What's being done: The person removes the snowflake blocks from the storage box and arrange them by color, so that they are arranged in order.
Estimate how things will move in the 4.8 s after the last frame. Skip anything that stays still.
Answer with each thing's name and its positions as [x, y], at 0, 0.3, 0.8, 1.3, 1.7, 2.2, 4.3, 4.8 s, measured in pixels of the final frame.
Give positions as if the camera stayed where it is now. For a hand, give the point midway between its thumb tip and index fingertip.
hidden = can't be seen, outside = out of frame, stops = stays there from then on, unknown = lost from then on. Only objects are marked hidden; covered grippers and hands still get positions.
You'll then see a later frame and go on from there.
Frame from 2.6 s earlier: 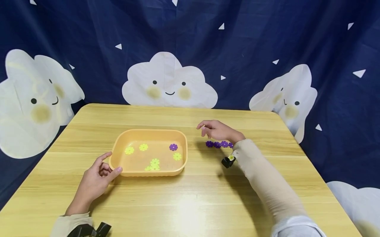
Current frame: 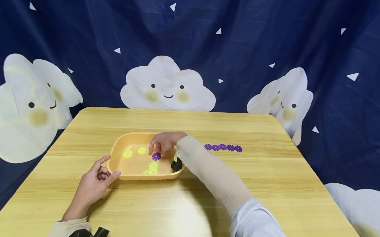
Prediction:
purple snowflake block: [156, 156] [156, 156] [156, 157] [156, 151] [158, 147] [165, 141] [221, 139] [231, 142]
right hand: [155, 156] [155, 157] [157, 158] [153, 155] [154, 151] [162, 144] [220, 140] [230, 142]

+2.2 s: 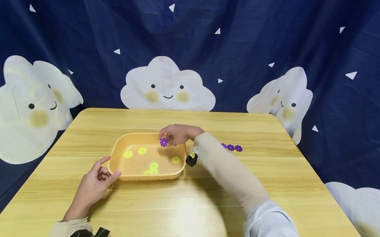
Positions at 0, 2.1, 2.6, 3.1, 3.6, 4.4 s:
purple snowflake block: [164, 142] [221, 139] [231, 142] [239, 144] [244, 145] [246, 146]
right hand: [162, 144] [219, 140] [230, 142] [238, 145] [243, 146] [246, 147]

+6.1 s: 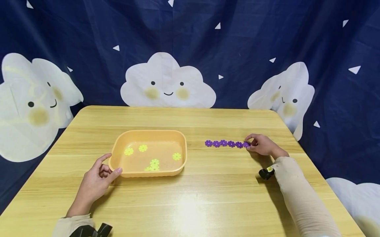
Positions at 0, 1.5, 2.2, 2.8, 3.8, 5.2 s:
yellow snowflake block: [155, 163] [155, 163] [155, 163] [155, 163] [155, 163] [152, 155]
right hand: [246, 146] [212, 136] [187, 135] [168, 142] [153, 156] [150, 155]

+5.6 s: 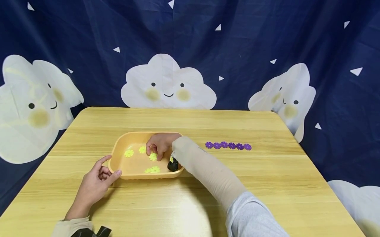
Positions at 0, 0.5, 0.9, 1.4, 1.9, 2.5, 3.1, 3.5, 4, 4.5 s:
yellow snowflake block: [153, 157] [154, 155] [155, 151] [156, 143] [164, 140] [180, 136] [198, 140] [207, 145] [212, 150] [211, 153]
right hand: [151, 159] [153, 157] [153, 153] [152, 145] [161, 141] [178, 137] [197, 141] [206, 145] [211, 151] [210, 154]

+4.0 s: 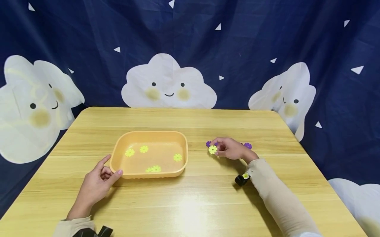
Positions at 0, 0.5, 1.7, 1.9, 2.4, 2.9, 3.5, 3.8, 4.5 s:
right hand: [211, 150] [211, 153] [210, 155] [210, 154] [208, 149] [201, 144] [185, 140] [173, 139] [154, 144]

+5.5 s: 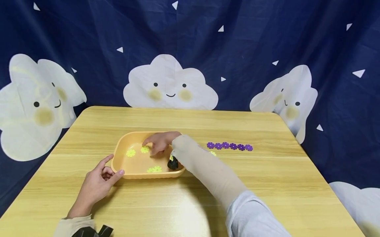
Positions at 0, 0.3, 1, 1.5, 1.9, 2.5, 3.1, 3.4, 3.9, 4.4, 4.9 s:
yellow snowflake block: [145, 149] [145, 150] [147, 155] [148, 156] [149, 154] [155, 147] [166, 140] [174, 137] [190, 136] [204, 139] [216, 143]
right hand: [144, 151] [143, 151] [147, 157] [149, 155] [145, 156] [151, 148] [163, 140] [172, 139] [188, 137] [203, 139] [214, 144]

